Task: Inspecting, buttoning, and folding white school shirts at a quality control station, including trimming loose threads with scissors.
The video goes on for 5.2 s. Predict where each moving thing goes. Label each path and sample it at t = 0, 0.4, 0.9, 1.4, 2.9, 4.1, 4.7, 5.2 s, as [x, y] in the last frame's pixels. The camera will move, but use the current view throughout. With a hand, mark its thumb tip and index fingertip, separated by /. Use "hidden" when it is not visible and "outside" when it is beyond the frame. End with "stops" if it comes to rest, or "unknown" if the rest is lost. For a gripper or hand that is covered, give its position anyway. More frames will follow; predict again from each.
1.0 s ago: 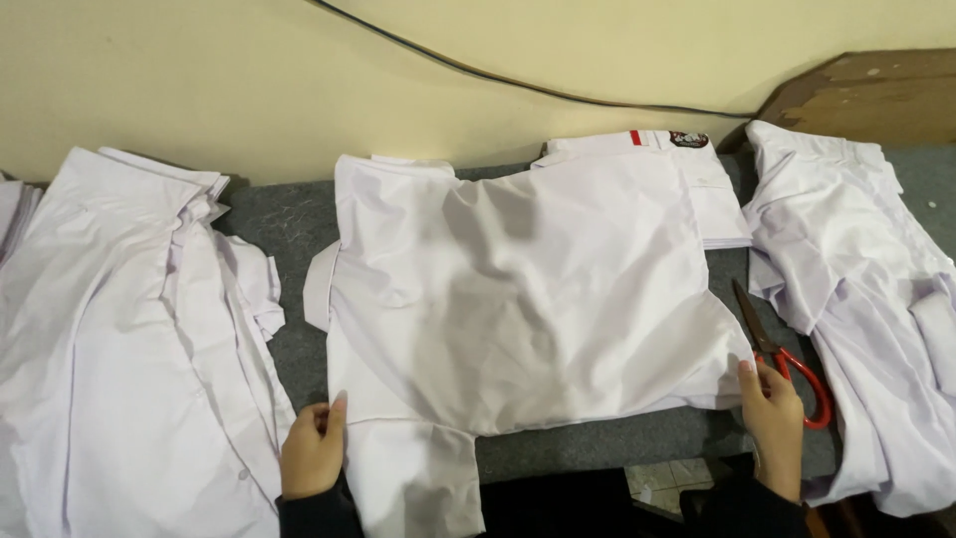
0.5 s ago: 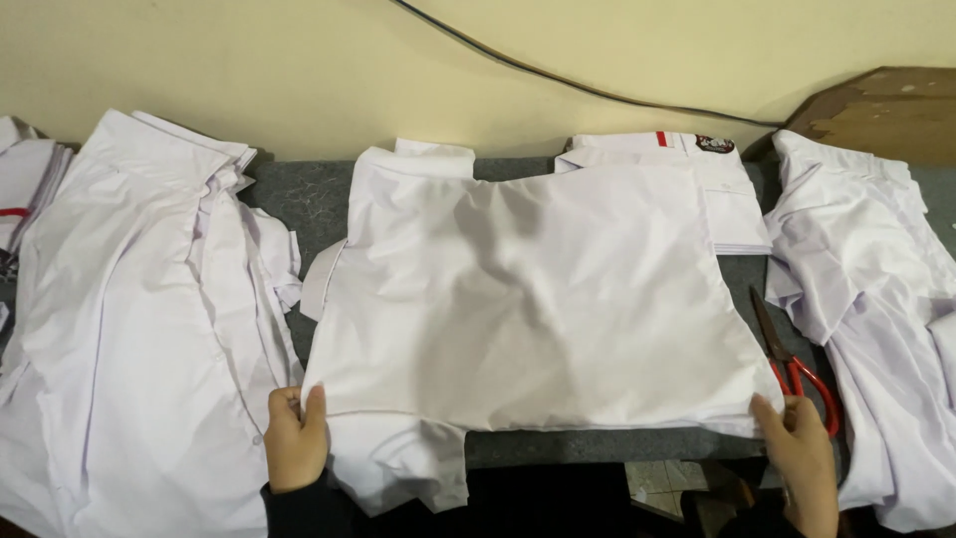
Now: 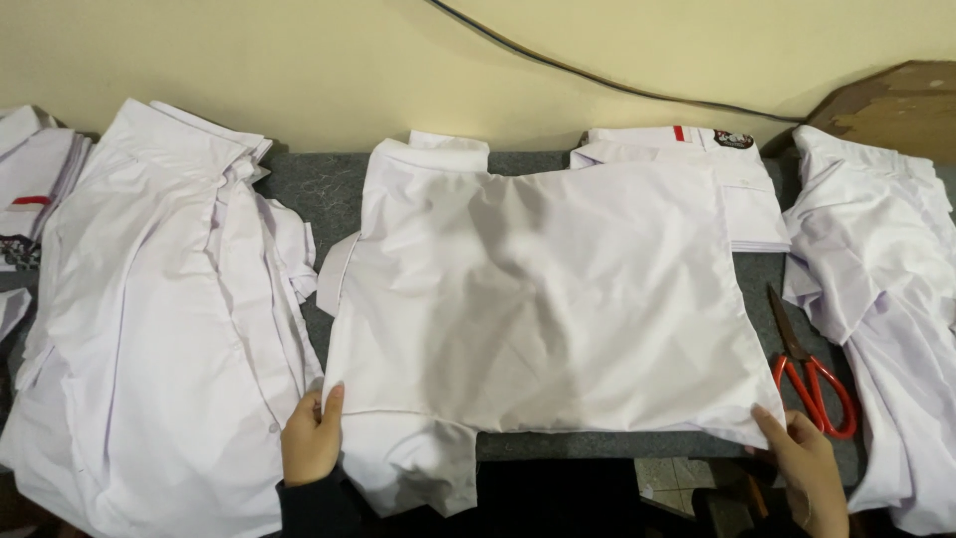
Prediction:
white short-sleeved school shirt: [545, 302] [543, 304] [534, 309] [533, 316] [529, 349] [538, 353] [545, 368] [544, 368]
left hand: [337, 386]/[337, 402] [332, 392]/[330, 414] [327, 390]/[326, 404] [318, 394]/[321, 414] [319, 396]/[318, 408] [326, 383]/[333, 404] [329, 401]/[307, 395] [330, 407]/[310, 406]
right hand: [756, 404]/[765, 428] [764, 415]/[783, 418] [755, 403]/[773, 398] [761, 422]/[772, 455] [747, 362]/[760, 361] [739, 335]/[747, 339] [759, 370]/[760, 371] [748, 363]/[778, 368]

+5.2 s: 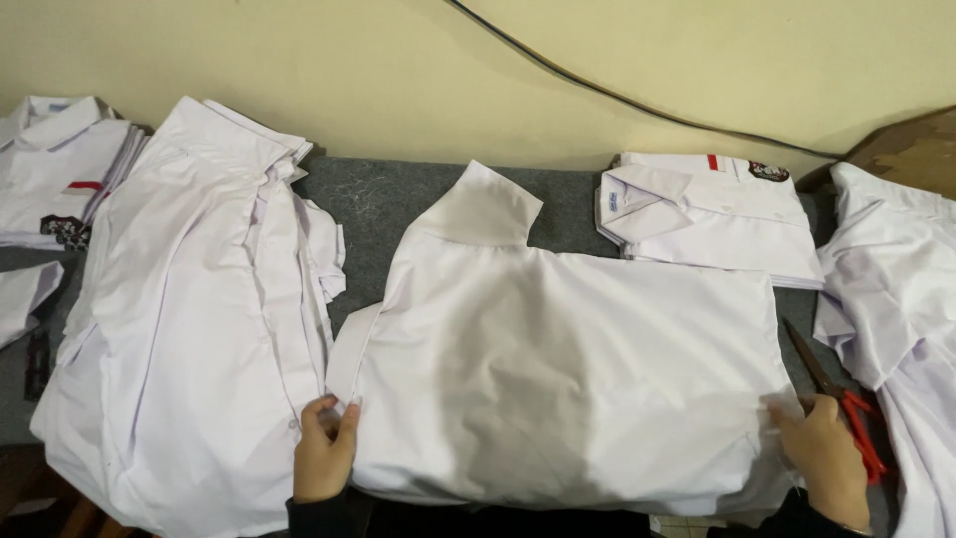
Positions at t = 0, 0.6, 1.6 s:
white short-sleeved school shirt: [568, 386] [551, 386] [527, 391]
left hand: [353, 406]/[333, 403] [349, 415]/[358, 422] [329, 411]/[324, 415]
right hand: [779, 398]/[810, 406] [417, 245]/[412, 230] [422, 184]/[428, 175]

